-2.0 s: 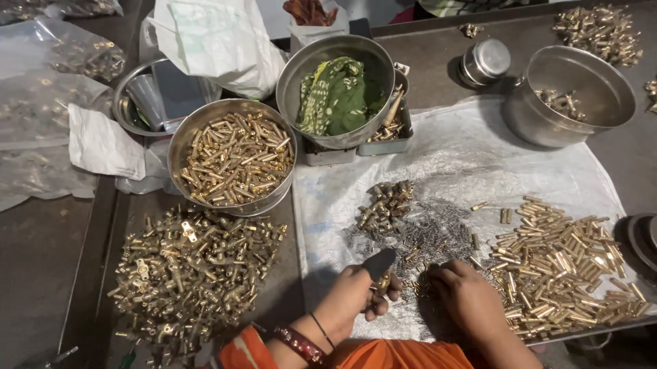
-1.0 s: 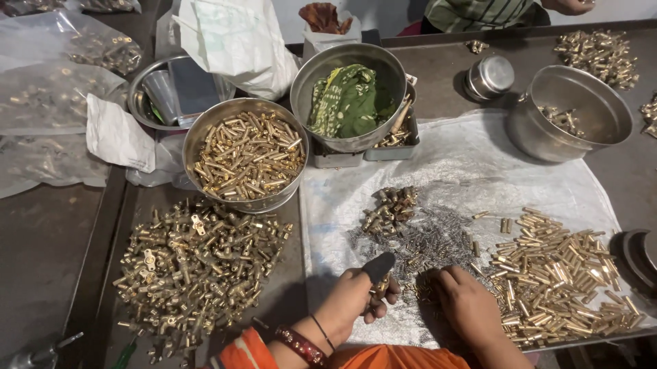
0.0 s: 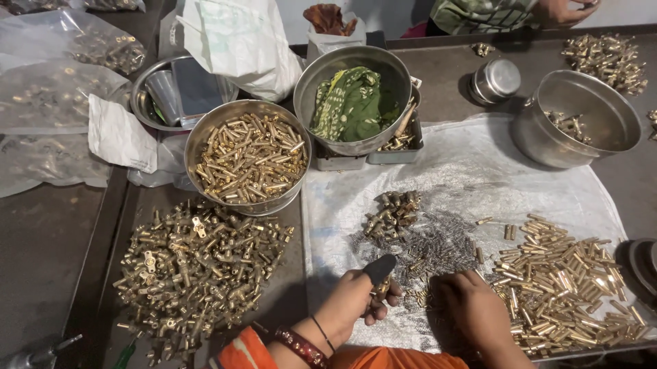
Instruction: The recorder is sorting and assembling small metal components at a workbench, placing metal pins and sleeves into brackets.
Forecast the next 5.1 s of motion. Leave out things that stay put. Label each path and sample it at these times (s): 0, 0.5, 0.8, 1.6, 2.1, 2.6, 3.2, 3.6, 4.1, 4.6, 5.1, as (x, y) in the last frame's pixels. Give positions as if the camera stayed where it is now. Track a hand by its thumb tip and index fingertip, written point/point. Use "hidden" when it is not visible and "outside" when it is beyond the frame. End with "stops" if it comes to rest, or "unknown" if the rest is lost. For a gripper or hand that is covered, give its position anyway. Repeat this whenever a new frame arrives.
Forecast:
brass bracket: (381, 290) (384, 292) (384, 291) (387, 295) (386, 310) (383, 302) hidden hidden hidden hidden hidden
brass bracket: hidden hidden hidden hidden hidden hidden (400, 219) (383, 245) (379, 276) (376, 288) (379, 292)
left hand: (386, 262)/(395, 293) (385, 267)/(396, 296) (383, 269)/(396, 295) (379, 277)/(391, 294) (384, 298)/(400, 300) (382, 287)/(396, 303) (378, 281)/(388, 284) (362, 257)/(371, 272) (376, 288)/(384, 263) (377, 308)/(382, 292) (380, 310)/(390, 305)
right hand: (447, 292)/(448, 281) (445, 294)/(444, 282) (435, 293)/(428, 280) (402, 309)/(405, 298) (405, 316)/(407, 305) (396, 314)/(401, 306) (397, 226)/(402, 219) (393, 248)/(397, 239) (429, 286)/(430, 278) (422, 289)/(427, 277) (391, 293)/(395, 288)

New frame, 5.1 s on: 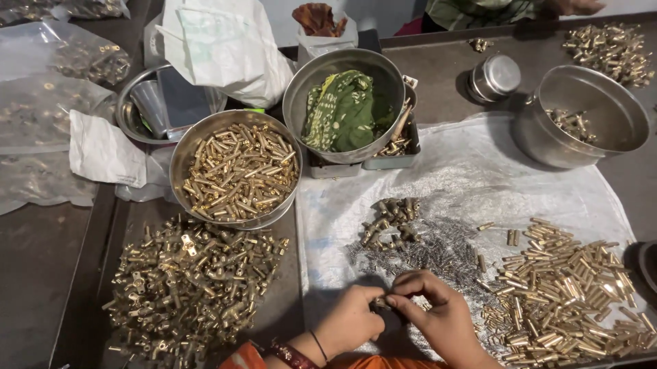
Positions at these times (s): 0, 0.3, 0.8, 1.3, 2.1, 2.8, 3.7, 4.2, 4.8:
brass bracket: (380, 302) (382, 305) (383, 294) (388, 302) (391, 333) (380, 338) (377, 313) (380, 318) (383, 317)
left hand: (381, 321)/(391, 315) (387, 325)/(392, 324) (379, 314)/(400, 297) (388, 320)/(401, 311) (392, 313)/(404, 321) (394, 299)/(399, 331) (378, 283)/(391, 323) (379, 287)/(395, 325) (374, 304)/(391, 314)
right hand: (392, 304)/(396, 299) (393, 311)/(398, 305) (481, 257)/(488, 253) (412, 293)/(406, 281) (458, 283)/(457, 261) (397, 323)/(391, 324) (449, 304)/(443, 290) (444, 302)/(432, 286) (404, 325)/(403, 314)

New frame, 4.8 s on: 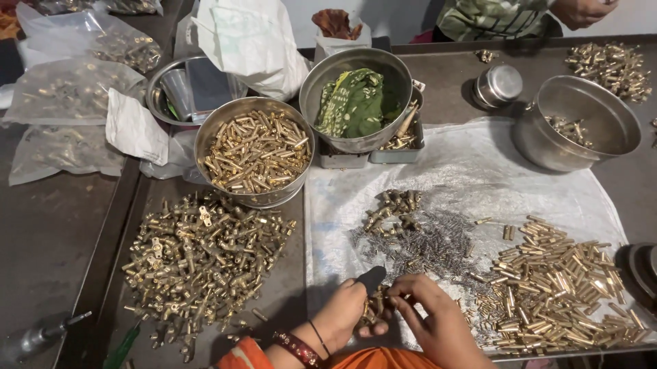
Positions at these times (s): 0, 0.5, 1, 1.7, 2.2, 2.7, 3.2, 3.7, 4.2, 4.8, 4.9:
brass bracket: hidden hidden hidden (366, 227) (353, 272) (374, 285) (378, 296) (386, 302) (386, 295) (441, 327) (443, 332)
left hand: (369, 287)/(385, 297) (373, 291)/(388, 298) (378, 275)/(384, 287) (378, 234)/(380, 229) (358, 283)/(365, 281) (370, 298)/(380, 285) (380, 308)/(387, 293) (394, 318)/(398, 306) (396, 314)/(403, 306) (451, 349)/(446, 340) (456, 353)/(451, 345)
right hand: (396, 303)/(396, 294) (392, 307)/(393, 298) (409, 307)/(412, 300) (451, 303)/(456, 298) (424, 306)/(417, 293) (411, 324)/(404, 311) (400, 305)/(396, 292) (426, 294)/(424, 277) (469, 283)/(475, 276) (464, 333)/(458, 323) (463, 337)/(462, 331)

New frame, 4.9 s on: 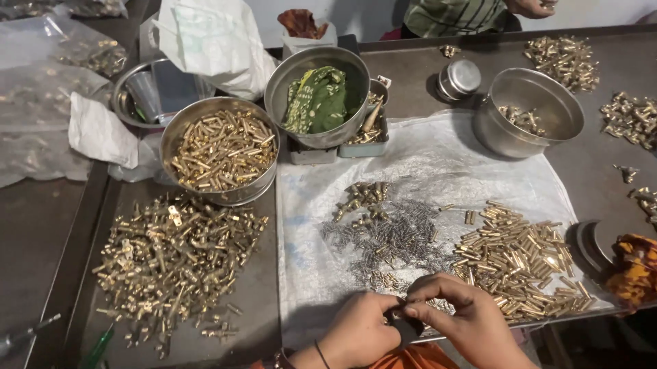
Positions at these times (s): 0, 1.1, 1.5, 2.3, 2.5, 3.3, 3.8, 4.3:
brass bracket: (396, 310) (331, 257) (342, 279) (352, 292) (350, 299) hidden hidden hidden
brass bracket: hidden hidden hidden hidden hidden (346, 248) (336, 261) (348, 272)
left hand: (408, 328)/(404, 321) (333, 228)/(347, 255) (345, 253)/(357, 278) (357, 267)/(369, 278) (357, 278)/(367, 290) (326, 240)/(342, 248) (336, 269)/(350, 264) (339, 288)/(353, 277)
right hand: (414, 313)/(414, 307) (393, 274)/(391, 265) (397, 275)/(395, 267) (372, 292)/(373, 279) (365, 299)/(369, 288) (360, 252)/(358, 229) (366, 303)/(361, 288) (373, 272)/(369, 261)

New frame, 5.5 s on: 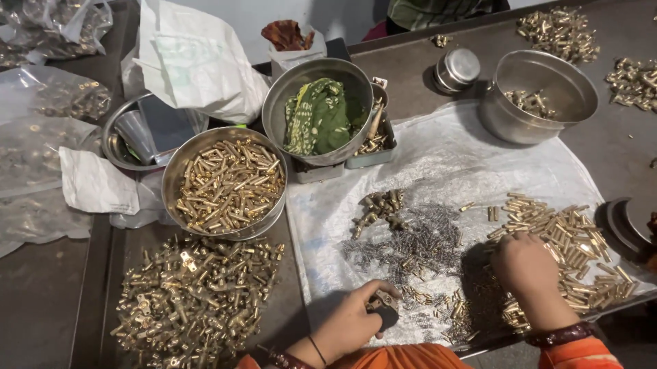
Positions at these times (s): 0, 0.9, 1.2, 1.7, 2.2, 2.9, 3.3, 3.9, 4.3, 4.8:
brass bracket: (383, 300) (403, 308) (388, 316) (394, 315) (370, 299) (377, 299) (373, 313) hidden hidden hidden
left hand: (392, 317)/(400, 299) (393, 331)/(409, 320) (402, 332)/(405, 324) (392, 294)/(404, 309) (367, 278)/(382, 288) (365, 289)/(377, 290) (371, 297)/(384, 297) (309, 266)/(299, 263) (361, 236)/(349, 223) (375, 264)/(380, 241)
right hand: (499, 251)/(506, 249) (420, 300)/(414, 292) (407, 314)/(405, 301) (427, 297)/(422, 272) (414, 307)/(402, 293) (396, 307)/(393, 294) (393, 317)/(395, 302) (405, 330)/(406, 318) (410, 326)/(408, 308) (488, 251)/(483, 239)

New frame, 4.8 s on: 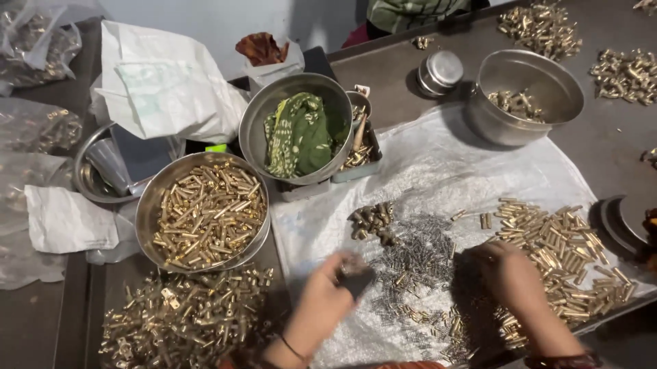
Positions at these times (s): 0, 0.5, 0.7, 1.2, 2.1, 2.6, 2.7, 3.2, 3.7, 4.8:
brass bracket: (352, 266) (395, 316) (407, 318) (397, 311) (409, 321) (405, 321) (401, 320) (401, 314) (408, 323) (410, 330)
small brass pin: (459, 214) (459, 214) (459, 214) (459, 214) (413, 308) hidden hidden hidden hidden hidden
left hand: (364, 287)/(368, 263) (397, 335)/(406, 316) (398, 339)/(410, 316) (402, 328)/(410, 311) (403, 341)/(412, 325) (397, 340)/(406, 325) (397, 339)/(405, 321) (389, 334)/(398, 305) (400, 340)/(403, 314) (407, 360)/(424, 352)
right hand: (481, 262)/(475, 250) (463, 271)/(465, 260) (435, 321)/(432, 303) (461, 244)/(450, 230) (427, 310)/(423, 299) (420, 321)/(421, 308) (418, 321)/(421, 310) (428, 315)/(430, 304) (435, 316)/(434, 305) (427, 332)/(420, 316)

